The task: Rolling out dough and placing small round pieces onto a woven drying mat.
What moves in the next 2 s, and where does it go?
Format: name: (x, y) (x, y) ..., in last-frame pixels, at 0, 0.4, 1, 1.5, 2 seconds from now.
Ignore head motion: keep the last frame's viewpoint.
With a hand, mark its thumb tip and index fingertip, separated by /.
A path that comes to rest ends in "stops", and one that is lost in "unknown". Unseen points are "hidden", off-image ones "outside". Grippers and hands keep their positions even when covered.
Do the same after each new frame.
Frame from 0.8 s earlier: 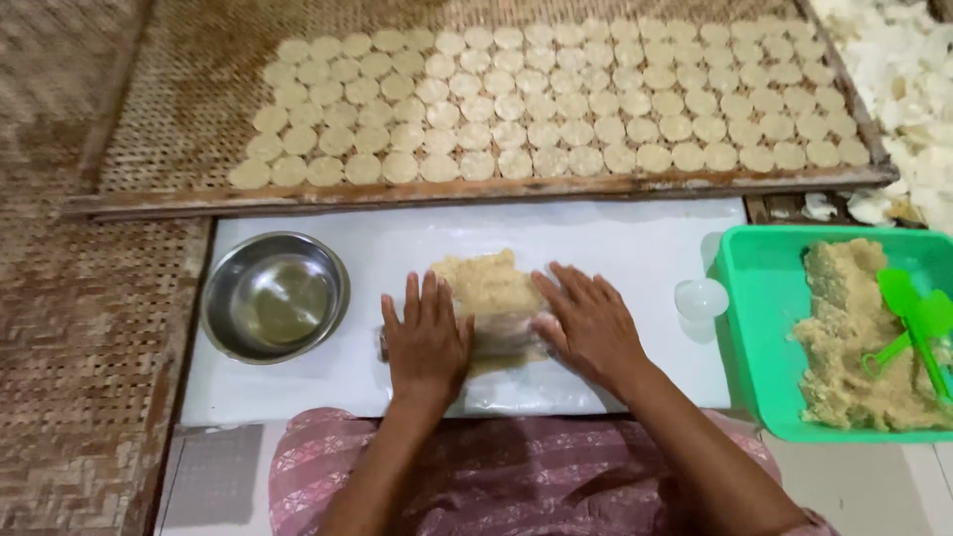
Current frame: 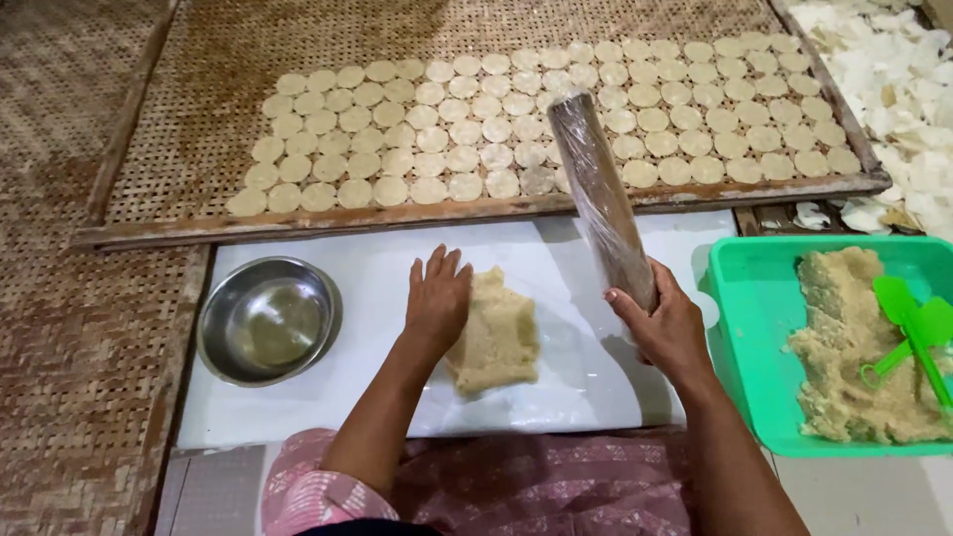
plastic-wrapped wooden rolling pin: (608, 216) (598, 214) (533, 274) (497, 344) (480, 297)
left hand: (464, 294)/(466, 273) (466, 304)/(465, 273) (441, 335)/(454, 314) (468, 322)/(454, 296) (441, 246)/(428, 204)
right hand: (598, 300)/(634, 261) (595, 295)/(629, 258) (574, 342)/(582, 289) (530, 362)/(528, 309) (520, 256)/(515, 245)

